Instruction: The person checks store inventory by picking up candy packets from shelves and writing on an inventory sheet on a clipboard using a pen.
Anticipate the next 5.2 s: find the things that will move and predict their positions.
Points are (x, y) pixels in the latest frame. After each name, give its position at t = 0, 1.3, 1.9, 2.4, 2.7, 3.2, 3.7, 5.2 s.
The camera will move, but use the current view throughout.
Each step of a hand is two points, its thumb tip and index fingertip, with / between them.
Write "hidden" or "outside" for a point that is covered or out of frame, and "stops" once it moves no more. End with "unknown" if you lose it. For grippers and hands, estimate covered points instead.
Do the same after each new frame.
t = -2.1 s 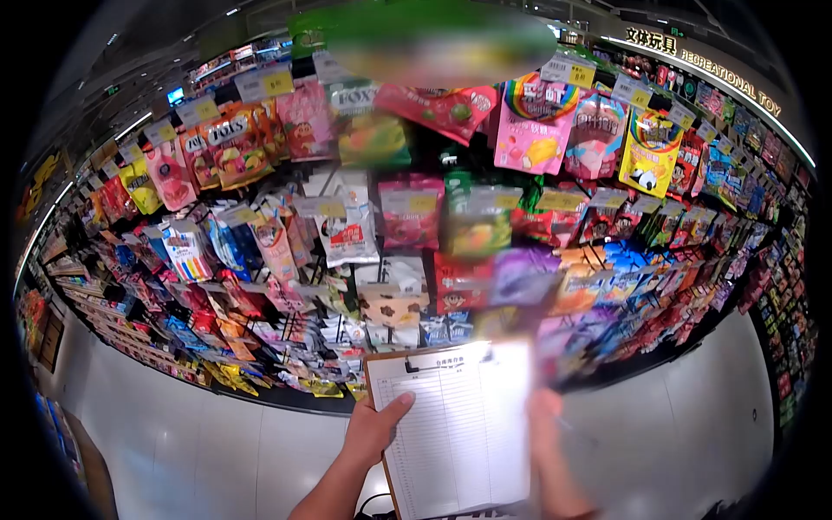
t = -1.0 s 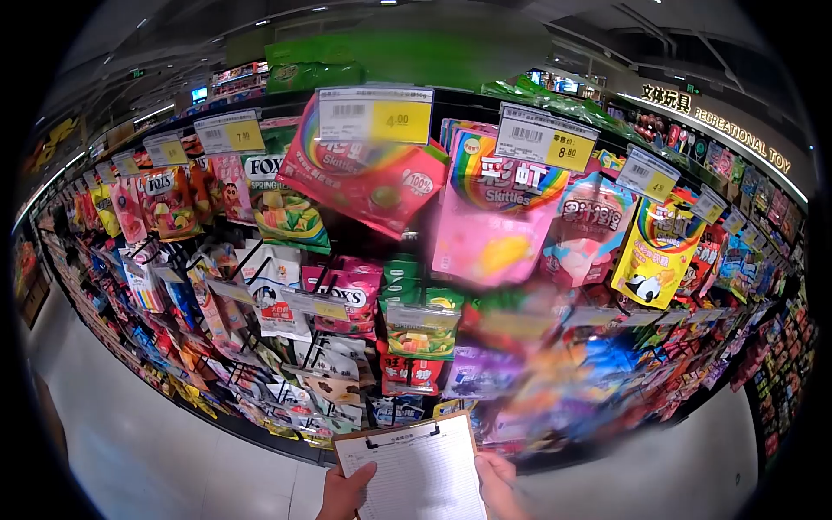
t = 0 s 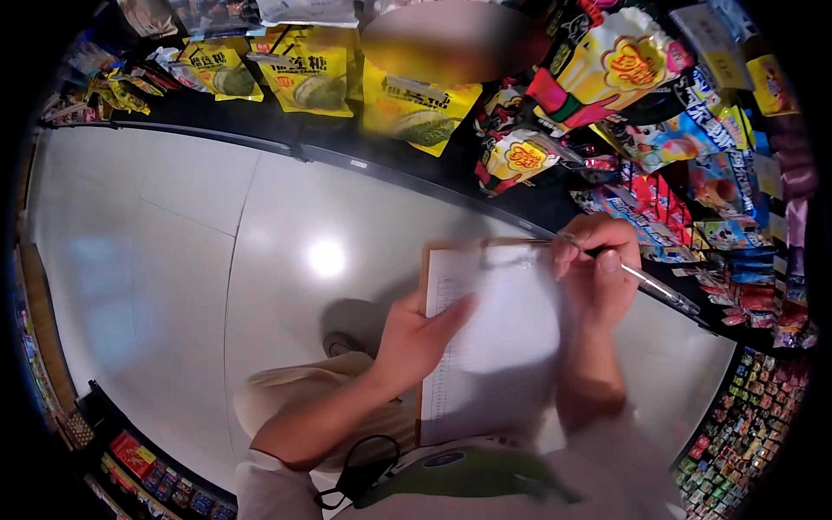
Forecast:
clipboard with inventory sheet: (491, 341) (476, 326) (480, 322) (482, 322) (472, 322) (470, 324) (486, 324) (492, 319)
clear pen with black grip: (630, 273) (584, 297) (589, 301) (578, 312) (566, 309) (557, 313) (569, 314) (567, 317)
left hand: (467, 303)/(470, 292) (462, 298)/(466, 291) (472, 286)/(449, 225) (484, 288)/(489, 228) (480, 286)/(484, 233) (482, 291)/(487, 239) (498, 293)/(506, 245) (494, 292)/(506, 243)
right hand: (613, 248)/(584, 230) (537, 282)/(550, 268) (532, 282)/(543, 274) (521, 282)/(532, 279) (510, 283)/(522, 279) (506, 286)/(521, 283) (523, 289)/(537, 287) (518, 290)/(533, 288)

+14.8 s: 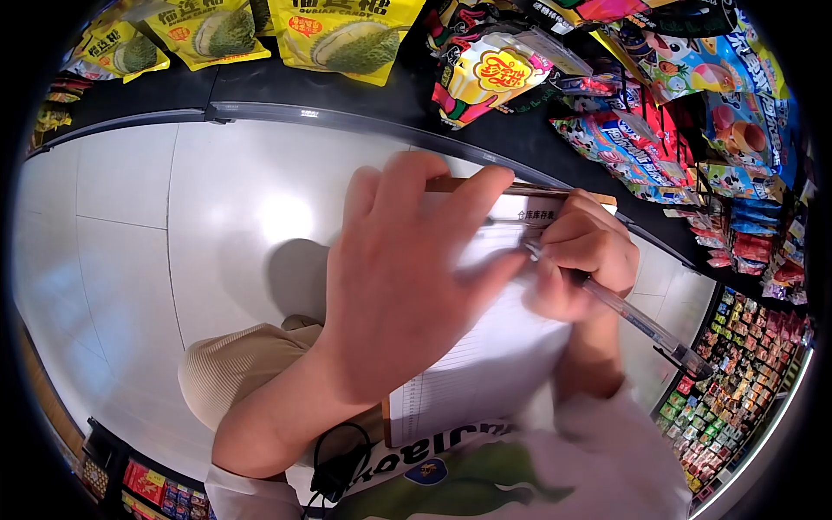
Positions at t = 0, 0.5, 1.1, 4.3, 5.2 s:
clear pen with black grip: (618, 305) (627, 303) (645, 303) hidden hidden
right hand: (533, 260)/(555, 258) (542, 260)/(561, 260) (559, 264)/(575, 261) unknown

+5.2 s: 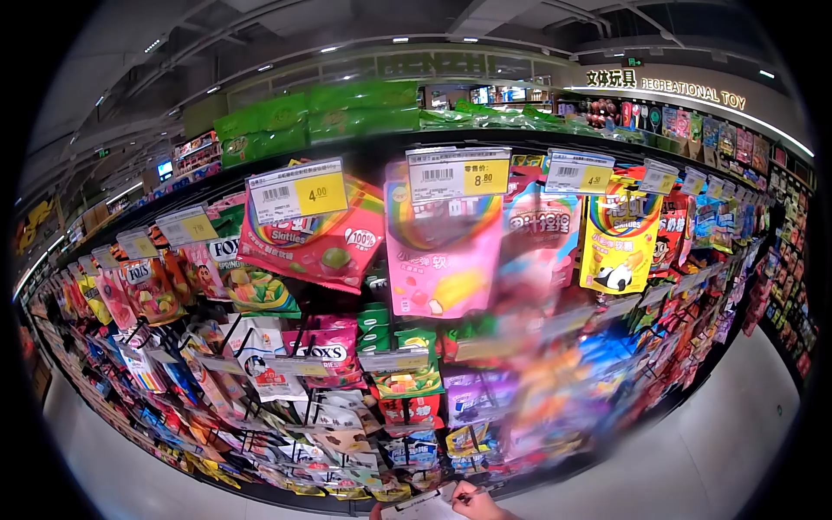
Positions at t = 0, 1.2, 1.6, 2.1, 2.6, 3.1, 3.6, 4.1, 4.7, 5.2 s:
clipboard with inventory sheet: (422, 510) outside outside (404, 515) (408, 513) (412, 515) (409, 518) (416, 518) outside outside
clear pen with black grip: (471, 495) (461, 504) (465, 511) (475, 504) (473, 500) (476, 503) (476, 506) (480, 508) outside outside
left hand: outside/(384, 505) outside/(390, 514) outside/(379, 509) outside/(344, 504) outside/(351, 501) outside/(351, 502) outside/(346, 504) (398, 519)/(352, 501) outside outside/(334, 510)
right hand: (454, 500)/(454, 499) (442, 513)/(441, 505) (437, 519)/(436, 514) (455, 500)/(452, 496) (455, 497)/(453, 495) (459, 499)/(456, 497) (458, 500)/(452, 498) (457, 497)/(455, 491) outside (449, 495)/(453, 492)

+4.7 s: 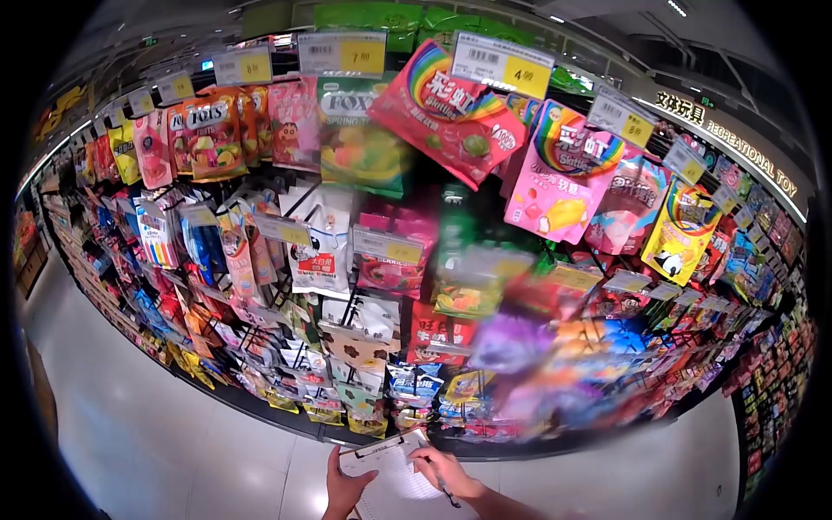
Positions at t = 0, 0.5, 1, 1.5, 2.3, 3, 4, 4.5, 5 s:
clipboard with inventory sheet: (400, 484) (405, 478) (411, 474) (408, 473) (404, 472) hidden (402, 467) (422, 464) (402, 490)
clear pen with black grip: (439, 480) (493, 467) (656, 150) (655, 186) (670, 161) (674, 157) (700, 190) (495, 416) (431, 453)
white and yellow 8.80 price tag: (621, 120) (621, 120) (621, 120) (619, 114) (624, 86) (628, 85) (630, 117) (630, 117) hidden
left hand: (377, 475)/(341, 448) (371, 465)/(334, 429) (372, 452)/(332, 414) unknown
right hand: (415, 464)/(413, 455) (478, 429)/(484, 426) (630, 152)/(662, 141) (630, 145)/(660, 134) (650, 97)/(650, 91) (655, 98)/(651, 84) (681, 154)/(710, 123) (520, 462)/(520, 439) (409, 457)/(408, 456)

